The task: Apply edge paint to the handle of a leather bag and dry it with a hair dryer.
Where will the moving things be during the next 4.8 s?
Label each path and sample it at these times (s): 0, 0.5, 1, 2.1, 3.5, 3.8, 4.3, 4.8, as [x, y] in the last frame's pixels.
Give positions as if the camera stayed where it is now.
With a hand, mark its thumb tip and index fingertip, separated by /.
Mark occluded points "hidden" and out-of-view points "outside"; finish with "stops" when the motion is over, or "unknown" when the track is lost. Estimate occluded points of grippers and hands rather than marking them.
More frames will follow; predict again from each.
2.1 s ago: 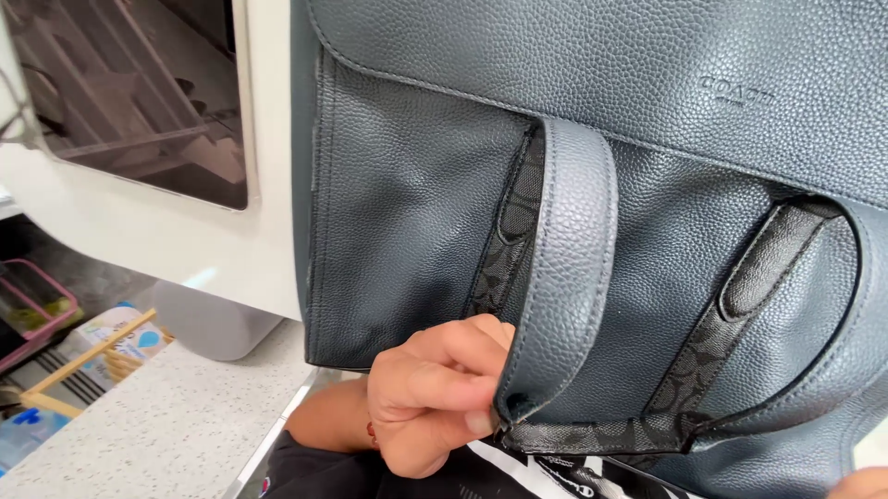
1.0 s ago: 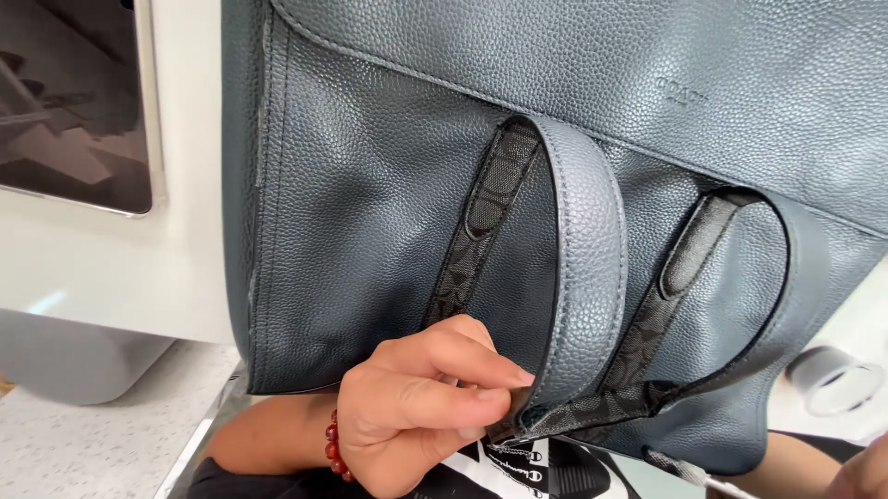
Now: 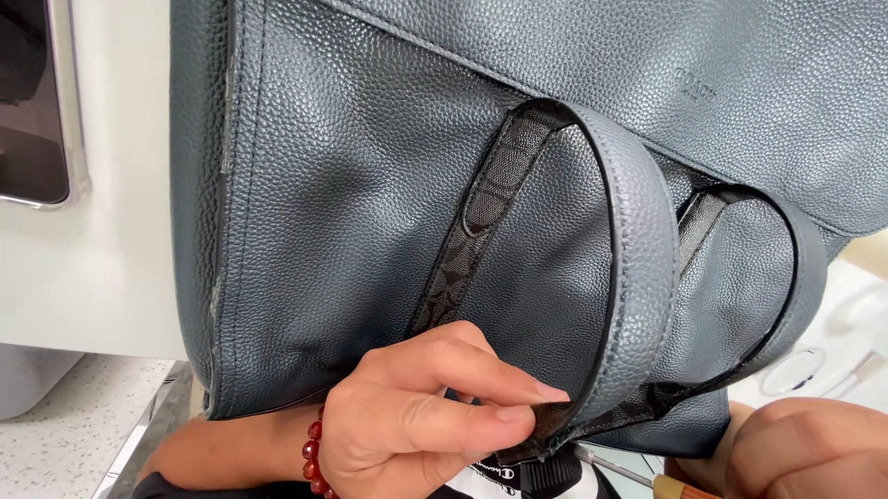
left hand: [500, 437]/[518, 428] [492, 432]/[507, 419] [486, 431]/[501, 415] [489, 440]/[497, 430] [491, 439]/[505, 426] [491, 441]/[504, 424] [488, 438]/[500, 420] [490, 443]/[504, 430]
right hand: outside outside outside/[808, 498] outside outside outside outside outside

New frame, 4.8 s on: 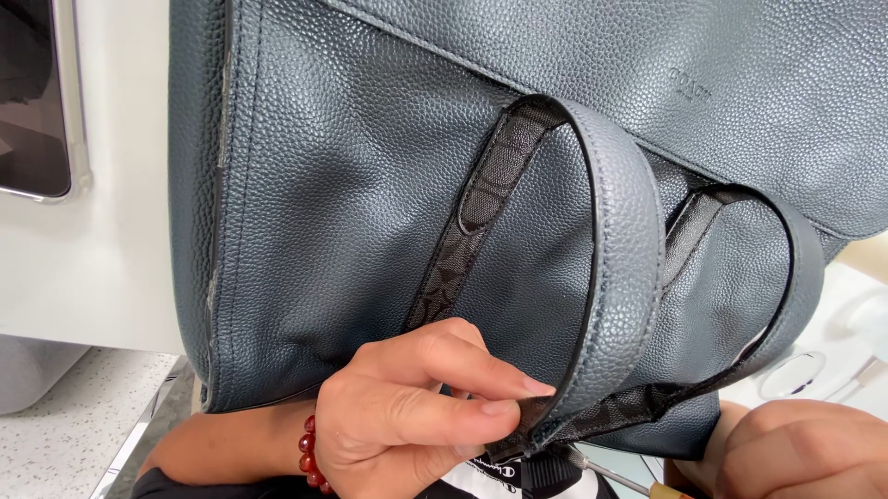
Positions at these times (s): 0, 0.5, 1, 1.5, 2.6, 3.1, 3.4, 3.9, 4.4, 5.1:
wooden-handled edge paint applicator: [659, 492] [663, 491] outside outside outside outside outside outside outside outside
blue and black leather bag handle: [580, 423] [580, 423] [544, 456] outside [548, 459] [544, 457] [538, 470] [525, 479] outside outside
left hand: [489, 435]/[504, 422] [483, 434]/[499, 418] [441, 436]/[436, 388] [440, 461]/[361, 357] [473, 450]/[425, 436] [472, 448]/[416, 439] [470, 462]/[408, 450] [449, 466]/[383, 430] [459, 472]/[383, 424] [459, 476]/[378, 422]
right hand: outside outside [821, 498]/outside outside outside outside unknown

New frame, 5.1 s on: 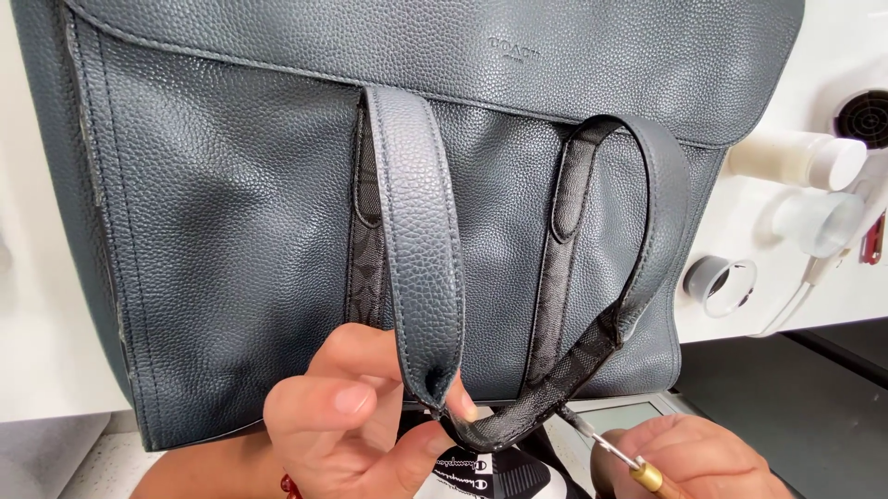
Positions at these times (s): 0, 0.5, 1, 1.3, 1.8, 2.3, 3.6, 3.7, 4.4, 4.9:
wooden-handled edge paint applicator: [647, 475] [656, 481] [667, 470] [643, 474] [677, 460] [683, 439] [647, 485] [666, 476] [664, 466] [680, 454]
blue and black leather bag handle: [511, 424] [510, 428] [512, 431] [512, 432] [516, 436] [516, 453] [522, 457] [523, 457] [523, 454] [514, 454]
right hand: [675, 494]/[685, 480] [649, 451]/[695, 475] [675, 490]/[702, 479] [656, 491]/[677, 481] [669, 454]/[709, 470] outside/[770, 456] outside/[666, 490] outside/[680, 487] [749, 497]/[705, 473] [707, 476]/[747, 473]

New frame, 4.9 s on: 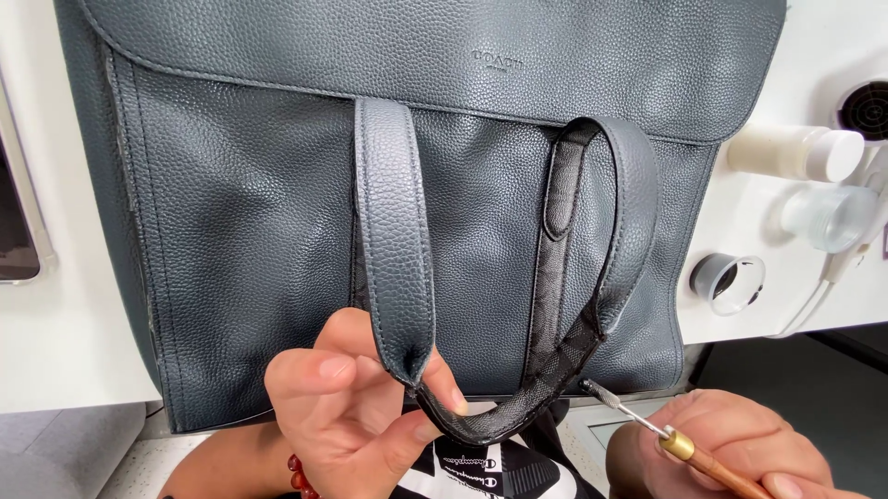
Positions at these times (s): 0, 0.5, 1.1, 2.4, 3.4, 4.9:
wooden-handled edge paint applicator: [679, 445] [678, 430] [683, 432] [679, 425] [681, 424] [674, 420]
left hand: [437, 413]/[334, 352] [435, 416]/[337, 353] [432, 416]/[331, 352] [438, 419]/[337, 358] [435, 422]/[338, 365] [446, 420]/[351, 365]
right hand: [703, 465]/[746, 464] [718, 467]/[746, 447] [734, 461]/[753, 447] [764, 471]/[728, 446] [804, 497]/[758, 440] [816, 492]/[754, 436]

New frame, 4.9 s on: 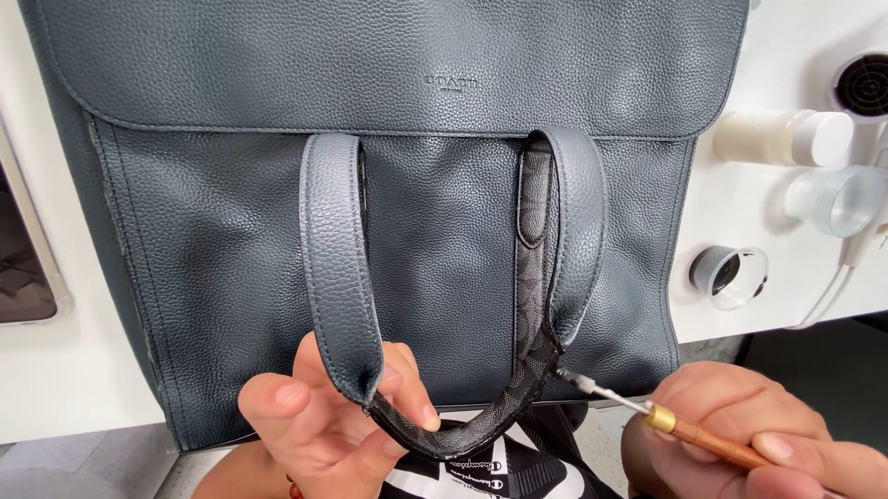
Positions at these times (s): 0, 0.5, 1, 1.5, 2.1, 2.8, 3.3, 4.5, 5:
wooden-handled edge paint applicator: [663, 419] [677, 404] [702, 398] [678, 392] [678, 386] [679, 361] [672, 358] [673, 371] [675, 381]
blue and black leather bag handle: [454, 442] [452, 444] [453, 440] [465, 441] [478, 446] [491, 465] [504, 463] [505, 457] [504, 455]
left hand: [410, 430]/[292, 385] [410, 432]/[292, 384] [408, 428]/[279, 360] [398, 420]/[289, 322] [412, 420]/[305, 315] [420, 444]/[301, 285] [438, 438]/[306, 274] [439, 428]/[313, 272] [434, 425]/[314, 270]
right hand: [812, 491]/[747, 432] [838, 491]/[742, 427] [860, 491]/[764, 424] [847, 483]/[783, 410] [841, 464]/[803, 398] [805, 410]/[777, 376] [790, 406]/[762, 375] [792, 417]/[774, 379] [782, 418]/[761, 383]

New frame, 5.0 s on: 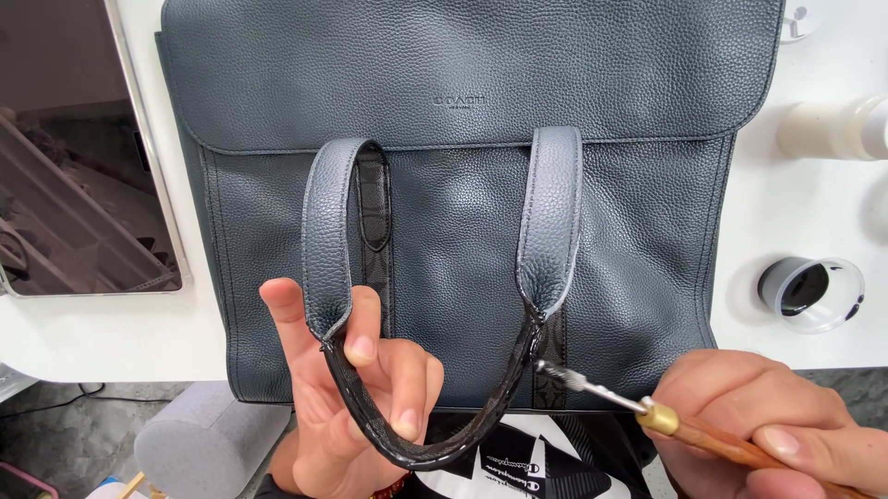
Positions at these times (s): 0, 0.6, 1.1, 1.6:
wooden-handled edge paint applicator: [660, 419] [675, 420] [707, 420] [698, 414]
blue and black leather bag handle: [423, 456] [425, 455] [463, 435] [465, 438]
left hand: [354, 416]/[281, 275] [360, 418]/[284, 280] [421, 416]/[308, 320] [425, 418]/[310, 332]
right hand: [784, 480]/[764, 434] [804, 489]/[780, 438] [852, 460]/[849, 446] [836, 442]/[837, 440]

